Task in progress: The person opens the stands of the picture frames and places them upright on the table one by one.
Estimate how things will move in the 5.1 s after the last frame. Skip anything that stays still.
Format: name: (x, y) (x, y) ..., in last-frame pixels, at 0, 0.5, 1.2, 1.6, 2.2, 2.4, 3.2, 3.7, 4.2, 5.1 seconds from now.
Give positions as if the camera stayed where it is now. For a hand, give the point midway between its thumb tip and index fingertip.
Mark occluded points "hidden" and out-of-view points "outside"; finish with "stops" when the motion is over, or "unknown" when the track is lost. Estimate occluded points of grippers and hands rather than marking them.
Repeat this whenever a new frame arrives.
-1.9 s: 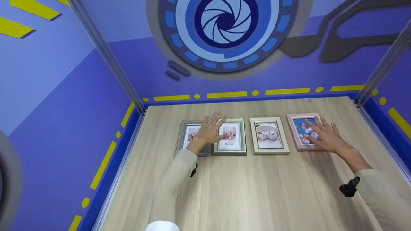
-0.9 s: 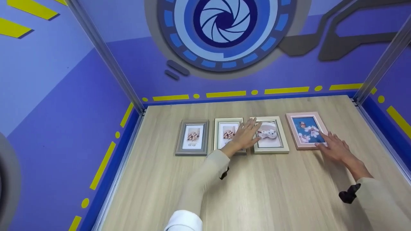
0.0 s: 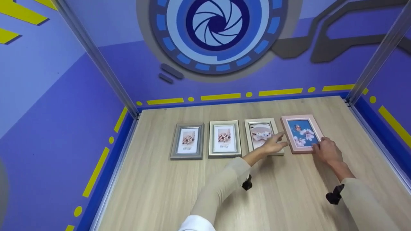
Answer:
pink picture frame with bird and blossom photo: (303, 133) (307, 139) (308, 142) (310, 143) (310, 143) (310, 143) (310, 138) (298, 132) (286, 128) (261, 125)
left hand: (289, 140) (297, 146) (301, 151) (304, 152) (302, 148) (301, 147) (299, 144) (288, 140) (273, 134) (250, 130)
right hand: (318, 149) (327, 149) (330, 155) (329, 153) (328, 155) (329, 155) (333, 147) (321, 140) (307, 136) (280, 133)

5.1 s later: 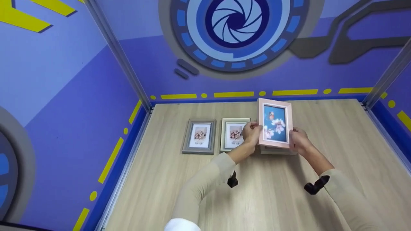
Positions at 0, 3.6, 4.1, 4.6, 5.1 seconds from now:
pink picture frame with bird and blossom photo: (275, 124) (287, 126) (286, 126) (283, 126) (280, 128)
left hand: (263, 128) (270, 131) stops

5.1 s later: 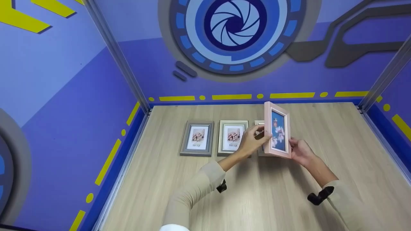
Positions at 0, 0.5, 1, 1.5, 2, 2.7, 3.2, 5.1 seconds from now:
pink picture frame with bird and blossom photo: (277, 130) (280, 130) (292, 131) (304, 131) (318, 129) (328, 134) stops
left hand: (271, 134) (269, 135) (277, 137) (286, 134) (298, 133) (306, 139) (309, 142) (270, 143)
right hand: (287, 140) (296, 136) (310, 136) (324, 139) (337, 139) (345, 145) (347, 147) (307, 159)

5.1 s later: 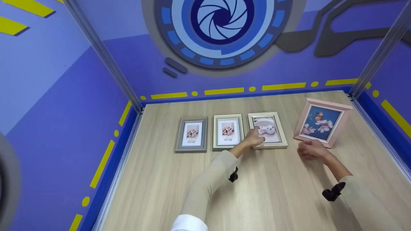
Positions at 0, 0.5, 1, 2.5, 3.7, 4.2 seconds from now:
cream picture frame with white figurines photo: (267, 130) (266, 131) (266, 130) (268, 131) (261, 127) (259, 128)
right hand: (300, 149) (286, 143) (283, 143) (286, 141) (279, 138) (276, 135)

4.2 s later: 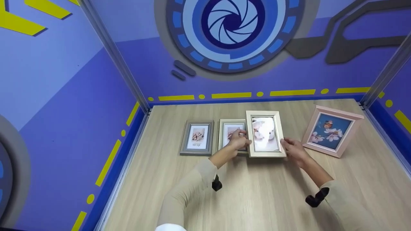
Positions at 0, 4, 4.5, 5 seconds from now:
cream picture frame with white figurines photo: (265, 133) (285, 135) (283, 135) (278, 135)
left hand: (253, 140) (271, 141) (267, 140) (266, 140)

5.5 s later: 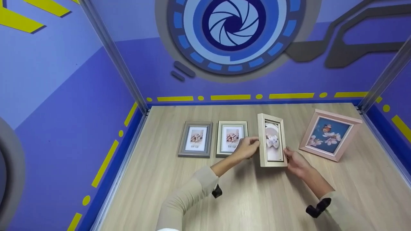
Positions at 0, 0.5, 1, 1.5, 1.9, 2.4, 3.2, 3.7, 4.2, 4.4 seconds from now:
cream picture frame with white figurines photo: (273, 141) (271, 140) (271, 139) (273, 137) (276, 134) (279, 129) stops
left hand: (262, 146) (263, 146) (261, 145) (261, 140) (262, 134) (265, 129) (266, 138) stops
right hand: (282, 149) (284, 148) (287, 148) (289, 147) (292, 144) (296, 139) stops

